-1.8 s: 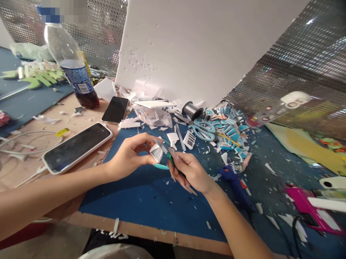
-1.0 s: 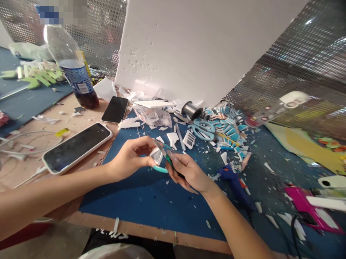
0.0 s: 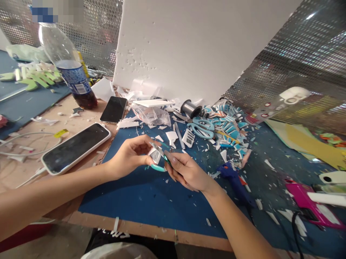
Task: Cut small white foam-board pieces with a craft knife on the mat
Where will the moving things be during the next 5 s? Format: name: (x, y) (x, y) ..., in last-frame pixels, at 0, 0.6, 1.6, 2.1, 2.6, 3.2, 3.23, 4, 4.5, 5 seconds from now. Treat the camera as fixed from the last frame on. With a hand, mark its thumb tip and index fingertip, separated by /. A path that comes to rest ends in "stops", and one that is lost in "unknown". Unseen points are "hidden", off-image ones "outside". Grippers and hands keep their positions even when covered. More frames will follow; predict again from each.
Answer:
green craft knife: (166, 158) (164, 160) (177, 149) (172, 149) (172, 149) (171, 150) (171, 150) (169, 151) (167, 153) (172, 147)
small white foam-board piece: (155, 155) (156, 157) (157, 149) (156, 147) (156, 147) (156, 150) (156, 150) (157, 148) (157, 152) (156, 146)
left hand: (157, 165)/(158, 149) (159, 164)/(157, 150) (158, 157)/(164, 137) (159, 156)/(157, 136) (159, 159)/(159, 137) (158, 163)/(159, 141) (158, 163)/(159, 142) (161, 159)/(159, 148) (160, 160)/(160, 155) (158, 155)/(159, 150)
right hand: (168, 156)/(171, 174) (166, 157)/(168, 175) (164, 154)/(160, 153) (175, 151)/(172, 158) (175, 151)/(171, 156) (174, 151)/(172, 157) (173, 151)/(171, 158) (171, 151)/(171, 157) (169, 152)/(169, 159) (174, 148)/(172, 157)

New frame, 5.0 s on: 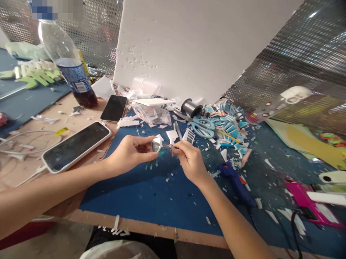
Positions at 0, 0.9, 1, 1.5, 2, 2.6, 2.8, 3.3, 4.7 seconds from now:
green craft knife: (173, 146) (191, 138) (191, 137) (172, 150) (171, 151) (169, 153) stops
small white foam-board piece: (157, 145) (157, 146) (156, 145) (156, 146) (157, 147) (158, 150) (158, 152) (159, 155) (159, 156)
left hand: (159, 154)/(159, 149) (158, 152)/(160, 138) (157, 152)/(160, 136) (159, 155)/(159, 138) (160, 157)/(162, 140) (159, 159)/(162, 145) (158, 159)/(163, 147) (158, 161)/(164, 150) (161, 165)/(164, 154)
right hand: (175, 147)/(173, 156) (197, 128)/(188, 149) (195, 129)/(190, 150) (176, 146)/(178, 161) (173, 147)/(178, 162) (170, 149)/(178, 164) (171, 150)/(178, 165) stops

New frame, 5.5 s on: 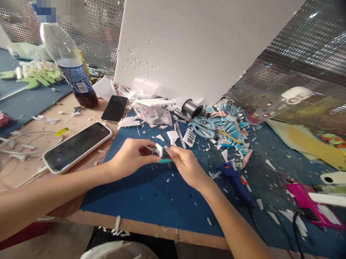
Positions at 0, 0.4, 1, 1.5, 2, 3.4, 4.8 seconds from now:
green craft knife: (168, 150) (167, 152) (168, 152) (169, 148) (178, 142) (180, 149) (181, 150)
small white foam-board piece: (158, 150) (157, 149) (156, 146) (153, 142) (162, 167) (157, 151) (160, 154)
left hand: (162, 158)/(160, 151) (161, 158)/(159, 150) (153, 151)/(151, 155) (152, 146)/(150, 151) (165, 172)/(164, 173) (160, 162)/(158, 145) (161, 163)/(169, 145)
right hand: (168, 150)/(174, 164) (168, 151)/(170, 161) (169, 150)/(172, 162) (172, 148)/(176, 161) (178, 142)/(177, 158) (166, 151)/(163, 151) (171, 158)/(165, 158)

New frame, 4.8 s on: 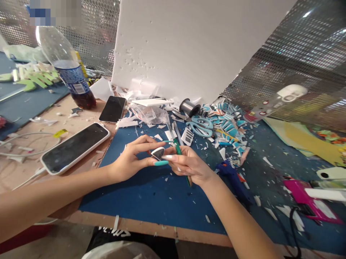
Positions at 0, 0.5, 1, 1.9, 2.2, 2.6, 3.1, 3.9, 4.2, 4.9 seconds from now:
green craft knife: (178, 149) (177, 150) (177, 143) (169, 154) (166, 157) (169, 154) (168, 155) stops
small white foam-board piece: (157, 153) (157, 154) (152, 148) (154, 152) (154, 154) (155, 151) (155, 153) (154, 151) (154, 153) (154, 153)
left hand: (158, 161)/(166, 144) (159, 162)/(167, 151) (158, 158)/(155, 145) (159, 158)/(155, 153) (159, 160)/(156, 156) (158, 158)/(156, 151) (159, 159)/(158, 153) stops
right hand: (168, 157)/(163, 157) (167, 159)/(165, 160) (176, 143)/(171, 156) (166, 151)/(171, 168) (163, 153)/(170, 171) (165, 151)/(171, 169) (164, 151)/(170, 169) stops

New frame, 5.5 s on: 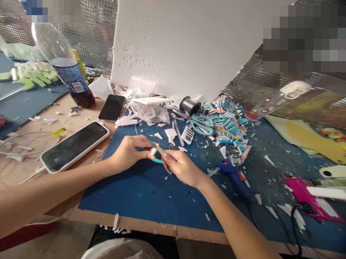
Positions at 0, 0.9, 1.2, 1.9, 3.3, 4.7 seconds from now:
green craft knife: (164, 154) (165, 152) (164, 152) (166, 151) (182, 149) (180, 155)
left hand: (159, 156)/(157, 154) (158, 155)/(154, 150) (158, 155)/(153, 151) (157, 156)/(156, 148) (155, 151)/(162, 154) (154, 152)/(157, 137)
right hand: (161, 153)/(166, 167) (163, 150)/(169, 167) (162, 151)/(169, 167) (165, 149)/(168, 166) (167, 151)/(161, 147) (167, 148)/(161, 150)

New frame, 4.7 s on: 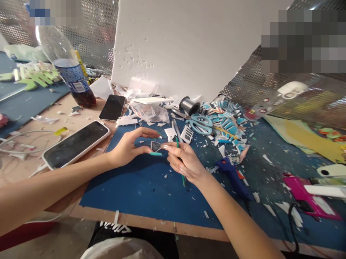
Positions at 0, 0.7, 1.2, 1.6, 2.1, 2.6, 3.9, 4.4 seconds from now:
green craft knife: (180, 153) (177, 153) (174, 143) (170, 147) stops
left hand: (154, 150)/(157, 136) (153, 148)/(157, 138) (156, 154)/(153, 141) (156, 156)/(155, 142) (156, 154)/(156, 142) stops
right hand: (167, 147)/(161, 148) (170, 143)/(157, 146) (174, 142)/(166, 148) (169, 145)/(170, 162) (169, 144)/(172, 161) stops

